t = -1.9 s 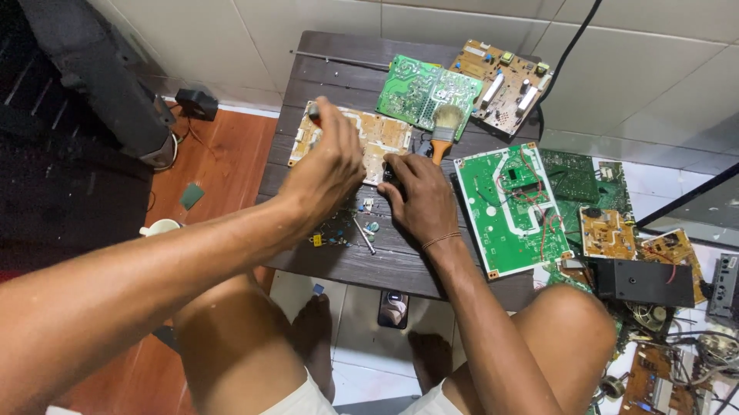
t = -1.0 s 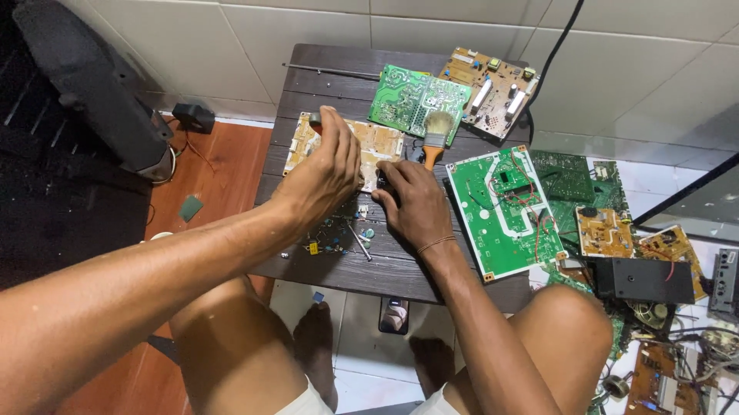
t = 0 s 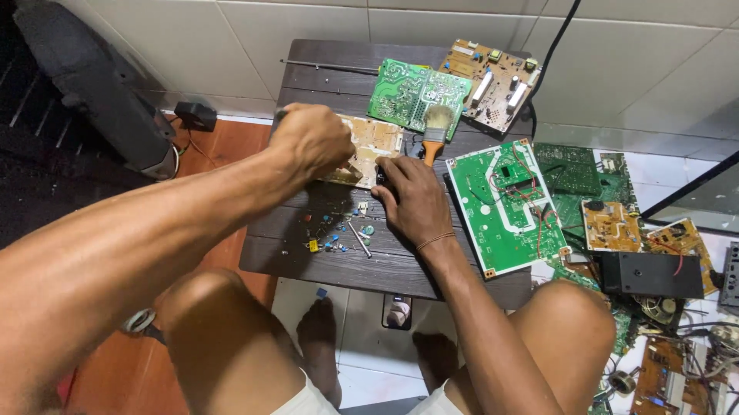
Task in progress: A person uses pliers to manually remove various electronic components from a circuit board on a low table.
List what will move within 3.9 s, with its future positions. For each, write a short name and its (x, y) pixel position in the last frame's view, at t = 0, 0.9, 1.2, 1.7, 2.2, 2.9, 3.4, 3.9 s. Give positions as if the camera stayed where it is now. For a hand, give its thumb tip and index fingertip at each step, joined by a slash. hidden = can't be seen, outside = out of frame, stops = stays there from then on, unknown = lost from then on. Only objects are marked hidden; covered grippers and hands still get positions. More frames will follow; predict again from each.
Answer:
orange-handled pliers: (323, 150) (318, 166) (321, 163) (336, 162) (337, 158) (313, 127) (330, 121) (326, 116)
left hand: (317, 145)/(303, 143) (297, 180)/(299, 168) (298, 171)/(304, 159) (320, 149)/(329, 130) (319, 149)/(317, 137) (328, 150)/(319, 147) (343, 145)/(335, 140) (340, 145)/(334, 135)

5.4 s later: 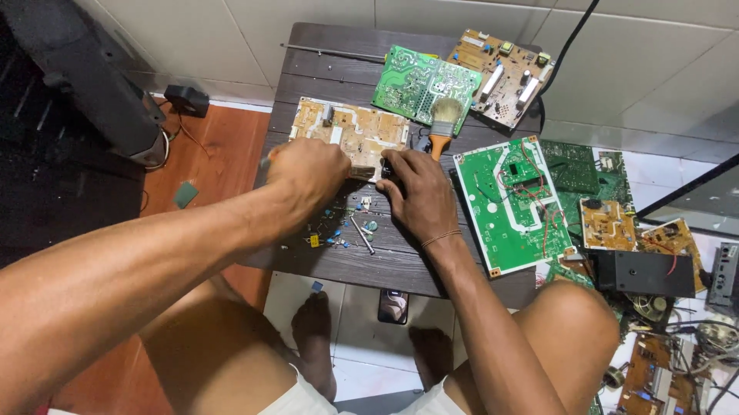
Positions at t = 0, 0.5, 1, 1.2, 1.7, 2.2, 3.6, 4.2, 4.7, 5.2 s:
orange-handled pliers: (344, 172) (337, 178) (333, 182) (332, 183) (332, 184) hidden (336, 192) (336, 199) (335, 181) (332, 191)
left hand: (317, 167)/(309, 179) (319, 204)/(316, 196) (321, 210)/(313, 197) (324, 211)/(311, 199) (325, 212)/(312, 205) (344, 170)/(335, 164) (336, 219)/(324, 211) (344, 226)/(333, 221) (313, 202)/(311, 177) (313, 206)/(312, 193)

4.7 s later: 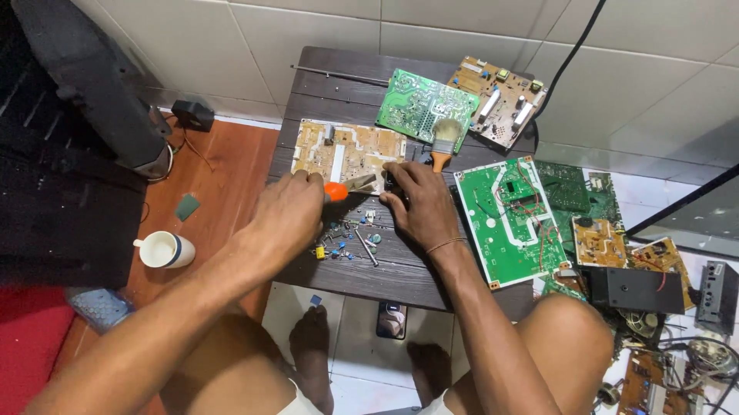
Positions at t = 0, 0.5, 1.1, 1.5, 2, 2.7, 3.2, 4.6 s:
orange-handled pliers: (334, 193) (331, 202) (329, 200) (345, 190) (354, 194) (340, 180) (315, 176) (316, 185)
tan circuit board with white stripes and a black socket: (349, 157) (346, 151) (350, 155) (351, 155) (349, 154) (350, 149) (348, 161) (352, 174)
left hand: (313, 213)/(311, 189) (312, 216)/(311, 204) (314, 214)/(306, 202) (323, 189)/(320, 183) (332, 184)/(325, 186) (367, 177)/(346, 179) (294, 188)/(291, 190) (295, 204)/(294, 194)
right hand: (381, 194)/(385, 166) (376, 192)/(388, 165) (377, 196)/(389, 163) (382, 192)/(386, 164) (382, 190)/(385, 164) (387, 192)/(385, 165) (384, 199)/(383, 171) (369, 198)/(367, 180)

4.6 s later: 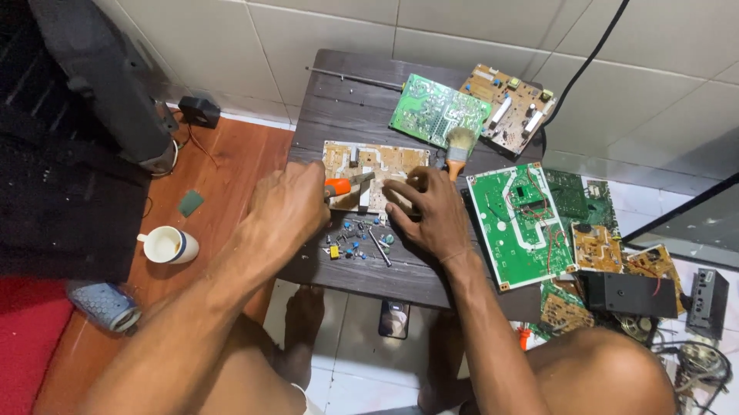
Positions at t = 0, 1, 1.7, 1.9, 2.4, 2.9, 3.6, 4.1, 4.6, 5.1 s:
orange-handled pliers: (336, 187) (349, 153) (329, 160) (329, 157) (344, 162) (352, 170) (355, 169) stops
paintbrush with orange handle: (456, 154) (456, 154) (458, 149) (452, 157) (454, 163) (427, 176) (444, 153) (423, 170) (417, 169) (442, 154)
left hand: (316, 205)/(314, 194) (355, 161)/(351, 148) (313, 184)/(313, 174) (319, 182)/(312, 172) (346, 196)/(326, 176) (355, 199)/(326, 166) (359, 198)/(331, 164) stops
right hand: (388, 203)/(387, 184) (406, 189)/(403, 190) (439, 201)/(437, 189) (442, 188)/(433, 185) (466, 153)/(482, 140) (424, 177)/(433, 162) (452, 150)/(457, 138) (424, 172)/(432, 155) (421, 172)/(428, 157) (447, 160)/(450, 145)

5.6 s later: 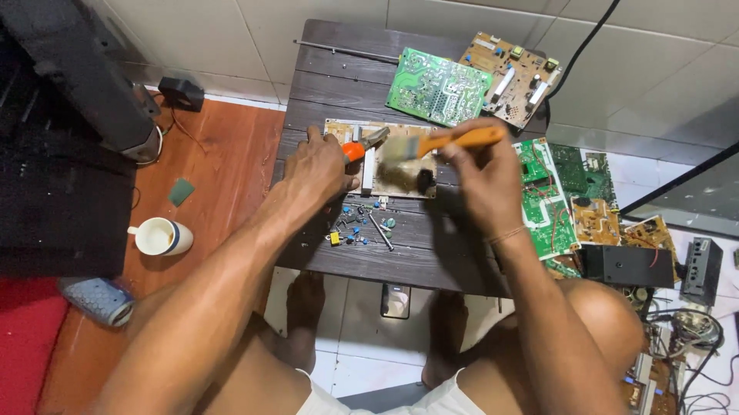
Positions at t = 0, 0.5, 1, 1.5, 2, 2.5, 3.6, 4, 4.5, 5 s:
orange-handled pliers: (352, 151) (352, 152) (349, 155) (353, 155) (353, 154) (348, 153) (343, 160) (361, 178) stops
paintbrush with orange handle: (439, 143) (438, 160) (473, 111) (431, 125) (442, 124) (472, 121) (465, 145) stops
left hand: (357, 182)/(327, 146) (356, 183)/(328, 145) (354, 186)/(325, 147) (356, 185)/(329, 151) (358, 185)/(325, 150) (354, 183)/(325, 151) (329, 183)/(328, 170) (338, 178)/(342, 181) (339, 177)/(350, 164) (338, 181)/(339, 172)
right hand: (444, 145)/(454, 129) (441, 162)/(447, 143) (480, 114)/(488, 97) (439, 133)/(445, 115) (448, 131)/(450, 114) (475, 128)/(496, 114) (405, 205)/(415, 175) (407, 209)/(415, 184) (408, 209)/(409, 180) (408, 207)/(411, 179)

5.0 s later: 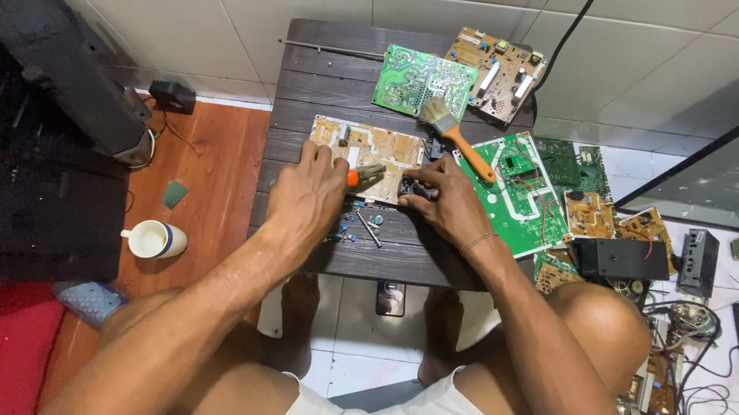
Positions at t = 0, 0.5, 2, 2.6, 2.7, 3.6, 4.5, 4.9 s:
orange-handled pliers: (350, 178) (337, 176) (339, 168) (336, 162) (337, 161) (322, 140) (307, 137) (336, 137)
tan circuit board with white stripes and a black socket: (365, 159) (364, 159) (364, 157) (361, 159) (362, 160) (351, 153) (372, 157) (345, 154)
left hand: (330, 178)/(331, 169) (312, 184)/(326, 168) (318, 157)/(316, 148) (315, 153)/(306, 147) (316, 153)/(309, 145) (310, 161)/(323, 150) (343, 154)/(339, 161) (329, 139)/(334, 135)

